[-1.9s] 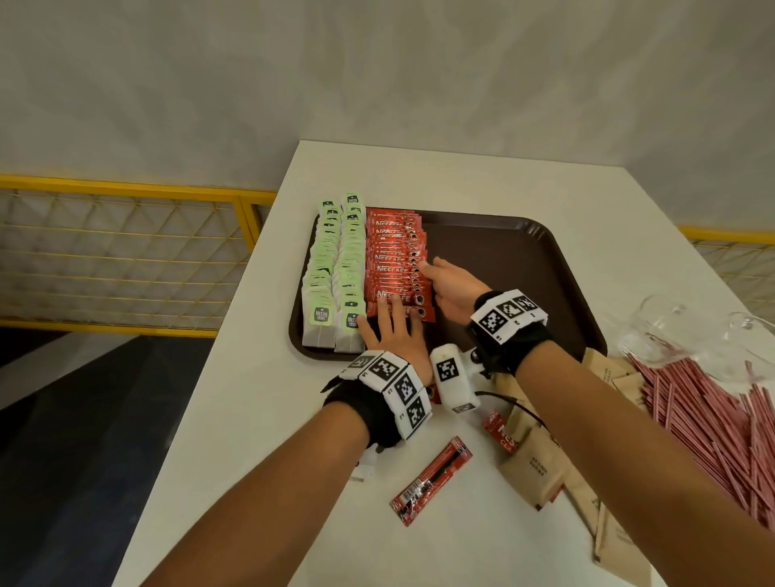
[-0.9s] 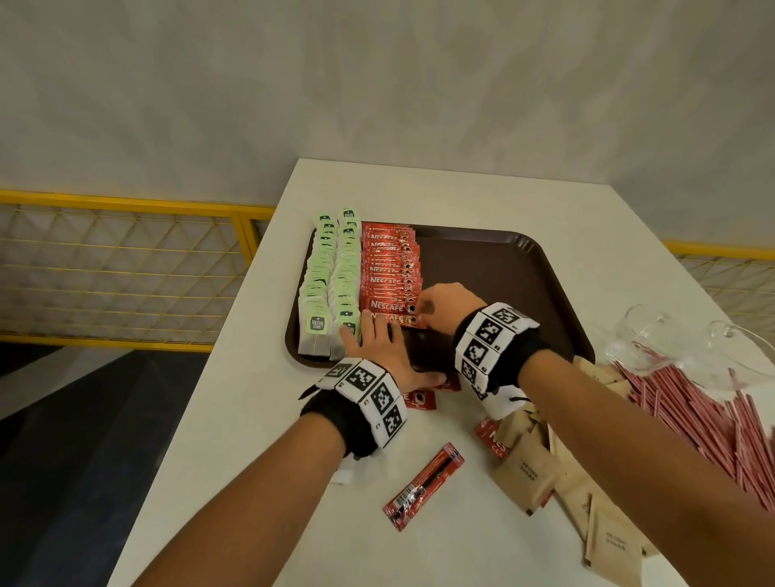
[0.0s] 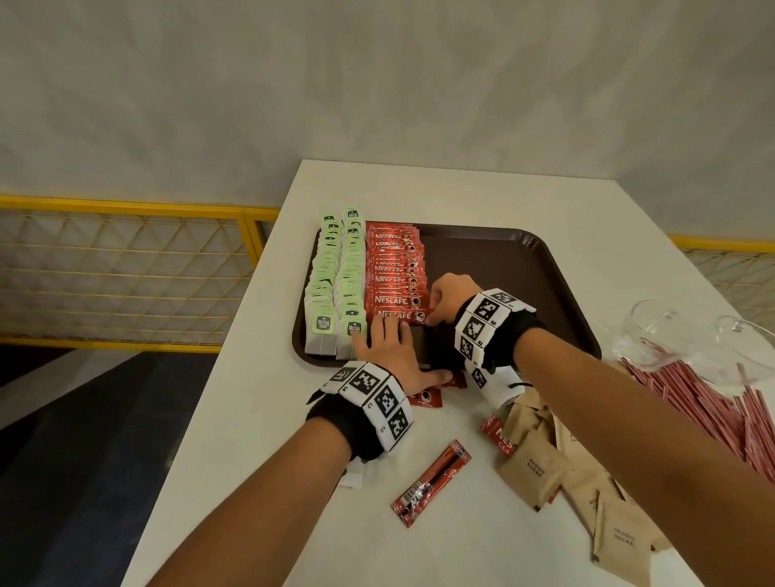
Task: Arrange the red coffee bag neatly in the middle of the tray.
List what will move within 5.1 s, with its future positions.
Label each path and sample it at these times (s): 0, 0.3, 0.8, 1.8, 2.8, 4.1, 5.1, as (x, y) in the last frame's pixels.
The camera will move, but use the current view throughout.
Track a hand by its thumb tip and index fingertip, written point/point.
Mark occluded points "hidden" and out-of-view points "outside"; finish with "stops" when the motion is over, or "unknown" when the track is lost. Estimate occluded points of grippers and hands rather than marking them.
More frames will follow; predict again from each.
red Nescafe coffee sachet: (498, 434) (498, 434) (498, 434) (487, 437) (471, 408) (409, 333) (399, 334)
red Nescafe coffee sachet: (431, 483) (431, 483) (431, 483) (427, 411) (410, 387) (315, 336) (344, 341)
red Nescafe coffee sachet: (425, 397) (425, 397) (425, 397) hidden hidden (304, 342) (327, 343)
red Nescafe coffee sachet: (453, 380) (453, 380) (453, 380) hidden hidden (287, 351) (307, 350)
left hand: (450, 370)/(402, 320) (449, 368)/(404, 321) (428, 423)/(408, 371) (413, 440)/(406, 408) (404, 413)/(397, 398) (340, 327)/(347, 327) (353, 338)/(364, 331)
right hand: (425, 319)/(432, 311) (423, 319)/(432, 308) (436, 361)/(436, 360) (478, 420)/(472, 403) (438, 398)/(439, 388) (433, 333)/(428, 328) (409, 306)/(416, 303)

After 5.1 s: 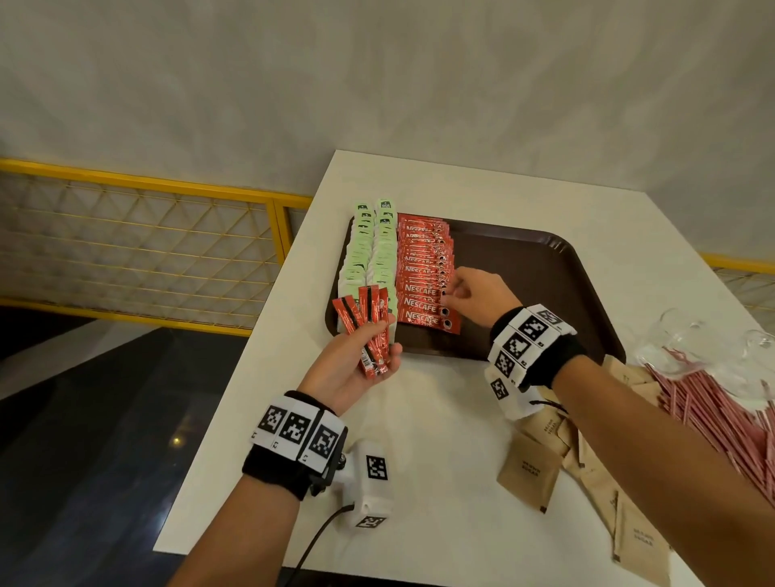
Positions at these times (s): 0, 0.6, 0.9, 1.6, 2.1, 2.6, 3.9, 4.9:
red Nescafe coffee sachet: (379, 322) (402, 323) (421, 309) (447, 305) (435, 316) (427, 317) (425, 308) hidden
red Nescafe coffee sachet: (364, 322) (387, 306) (364, 311) (354, 314) (348, 310) (355, 315) (414, 329) (427, 321)
red Nescafe coffee sachet: (351, 324) (362, 323) (345, 325) (336, 326) (332, 323) (338, 329) (345, 324) (361, 330)
left hand: (389, 320)/(398, 315) (395, 312)/(401, 303) (382, 311)/(386, 309) (377, 313)/(383, 313) (370, 308)/(376, 307) (374, 312)/(382, 314) (389, 321)/(387, 302) (355, 314)/(378, 312)
right hand: (440, 295)/(447, 294) (411, 309)/(410, 296) (437, 305)/(437, 281) (473, 305)/(471, 301) (459, 321)/(460, 317) (448, 317)/(455, 312) (430, 334)/(426, 321) (434, 327)/(440, 318)

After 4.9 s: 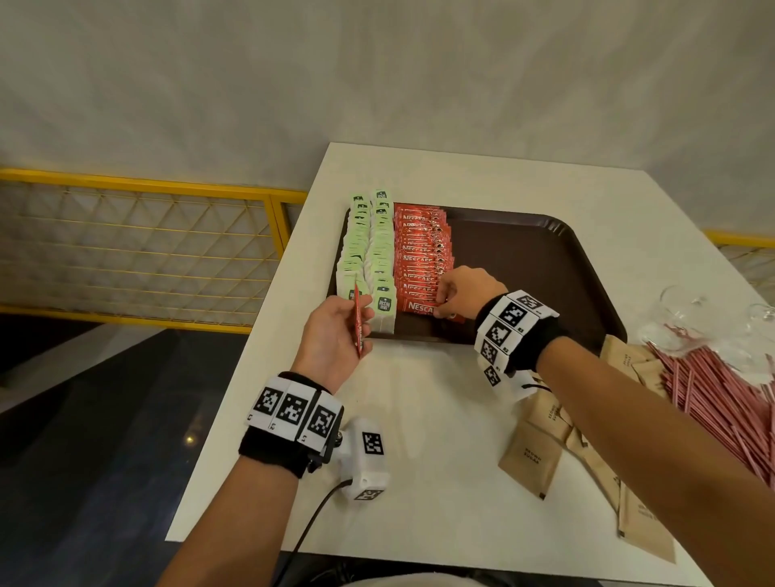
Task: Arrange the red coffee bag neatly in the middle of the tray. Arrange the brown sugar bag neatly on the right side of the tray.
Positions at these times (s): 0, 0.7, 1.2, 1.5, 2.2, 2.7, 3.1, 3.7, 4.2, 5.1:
red Nescafe coffee sachet: (358, 320) (399, 311) (426, 317) (424, 315) (421, 317) (430, 324) stops
left hand: (353, 304)/(375, 301) (392, 319)/(398, 300) (403, 305)/(398, 285) (443, 359)/(426, 309) (459, 374)/(428, 317) (457, 372)/(428, 317) (459, 372)/(429, 318) (464, 370)/(434, 310) (465, 370)/(434, 316) (557, 476)/(530, 392)
right hand: (433, 315)/(439, 305) (432, 277)/(435, 279) (441, 316)/(440, 310) (438, 325)/(441, 316) (434, 321)/(442, 303) (475, 304)/(466, 291) (461, 306)/(452, 286) (453, 286)/(466, 270) (458, 291)/(461, 274) (627, 466)/(611, 414)

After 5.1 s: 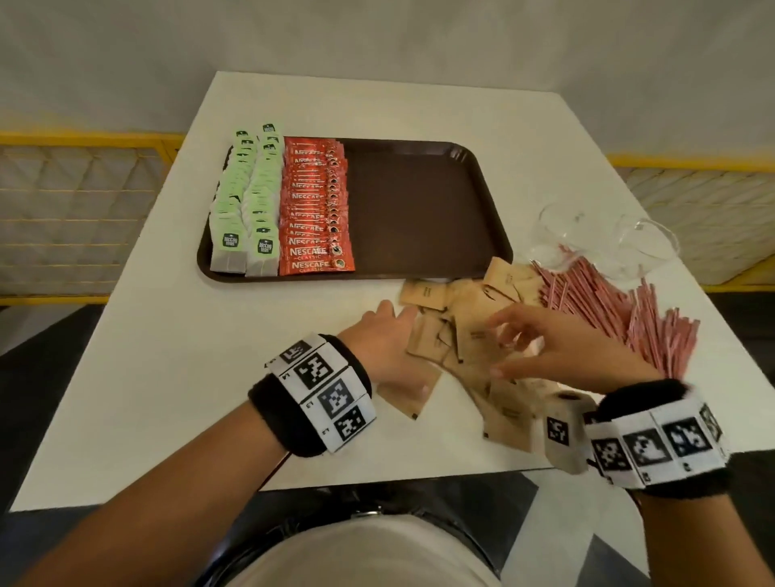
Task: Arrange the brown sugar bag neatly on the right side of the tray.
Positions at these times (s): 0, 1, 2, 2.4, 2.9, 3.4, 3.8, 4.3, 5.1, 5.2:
bunch of brown sugar packets: (460, 339) (463, 346) (442, 305) (386, 284) (328, 291) (297, 288) (296, 272) (313, 268) (298, 246) (297, 243)
pair of brown sugar packets: hidden hidden hidden hidden hidden hidden (285, 248) (372, 198) (335, 218) (335, 215)
left hand: (431, 393)/(417, 319) (430, 391)/(402, 345) (381, 314)/(383, 310) (336, 237)/(385, 252) (330, 277)/(342, 247) (309, 275)/(309, 240) (273, 230)/(308, 224) (319, 238)/(328, 233) (319, 232)/(315, 202) (322, 232)/(321, 204)
right hand: (487, 374)/(478, 329) (485, 362)/(482, 329) (453, 313)/(451, 293) (412, 301)/(399, 274) (332, 293)/(326, 229) (342, 231)/(340, 198) (305, 272)/(316, 257) (379, 219)/(363, 201) (334, 235)/(327, 223) (340, 224)/(329, 219)

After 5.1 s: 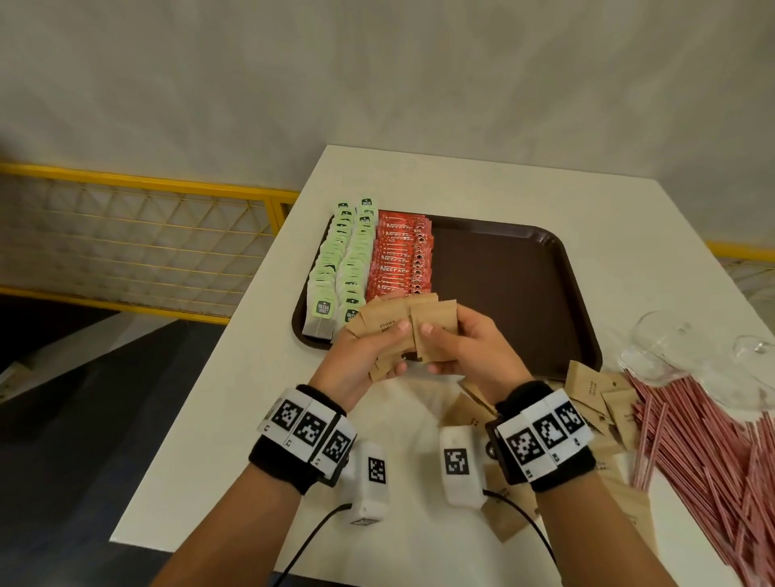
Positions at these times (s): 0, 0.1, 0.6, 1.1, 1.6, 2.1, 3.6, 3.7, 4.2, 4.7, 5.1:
bunch of brown sugar packets: (385, 329) (384, 327) (375, 297) (385, 291) (394, 284) (394, 286) (408, 266) (411, 271) (397, 294) stops
pair of brown sugar packets: (434, 327) (433, 323) (465, 225) (457, 226) stops
left hand: (408, 322)/(407, 291) (410, 321)/(412, 294) (396, 278)/(398, 252) unknown
right hand: (420, 325)/(415, 311) (427, 315)/(417, 307) (470, 220)/(465, 217) unknown

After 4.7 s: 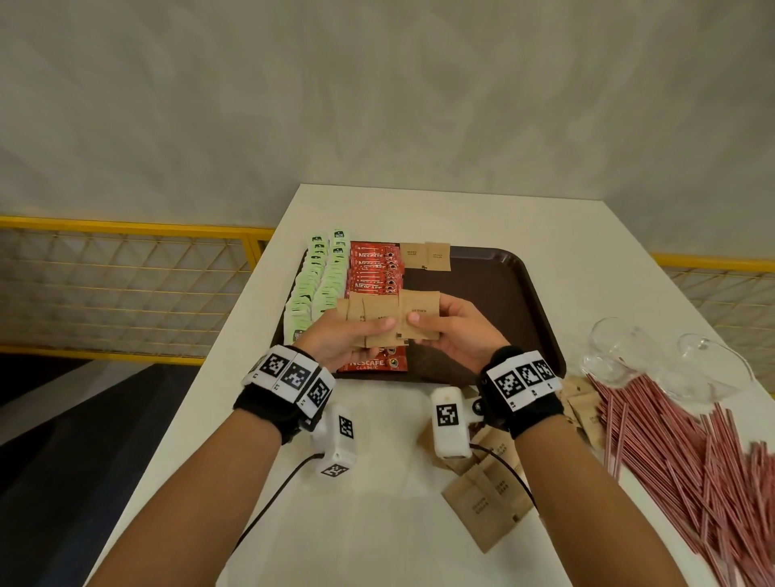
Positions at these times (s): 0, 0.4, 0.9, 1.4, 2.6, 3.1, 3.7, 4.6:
bunch of brown sugar packets: (369, 320) (371, 318) (356, 299) (353, 290) (364, 284) (360, 286) (364, 283) (367, 281)
pair of brown sugar packets: (419, 315) (415, 315) (435, 269) (423, 259) (428, 257) (428, 258) (424, 243) hidden
brown sugar packet: hidden hidden hidden hidden hidden hidden (386, 276) (411, 268)
left hand: (395, 320)/(391, 307) (385, 297)/(393, 303) (367, 277)/(374, 280) (363, 270)/(370, 269) (374, 266)/(382, 264) (370, 269)/(375, 266) (370, 252)/(382, 261) (378, 290)/(380, 271)
right hand: (409, 317)/(399, 300) (408, 322)/(399, 302) (437, 270)/(439, 262) (425, 263)/(436, 260) (442, 255)/(446, 254) (437, 263)/(448, 260) (386, 275)/(382, 271) (412, 277)/(399, 259)

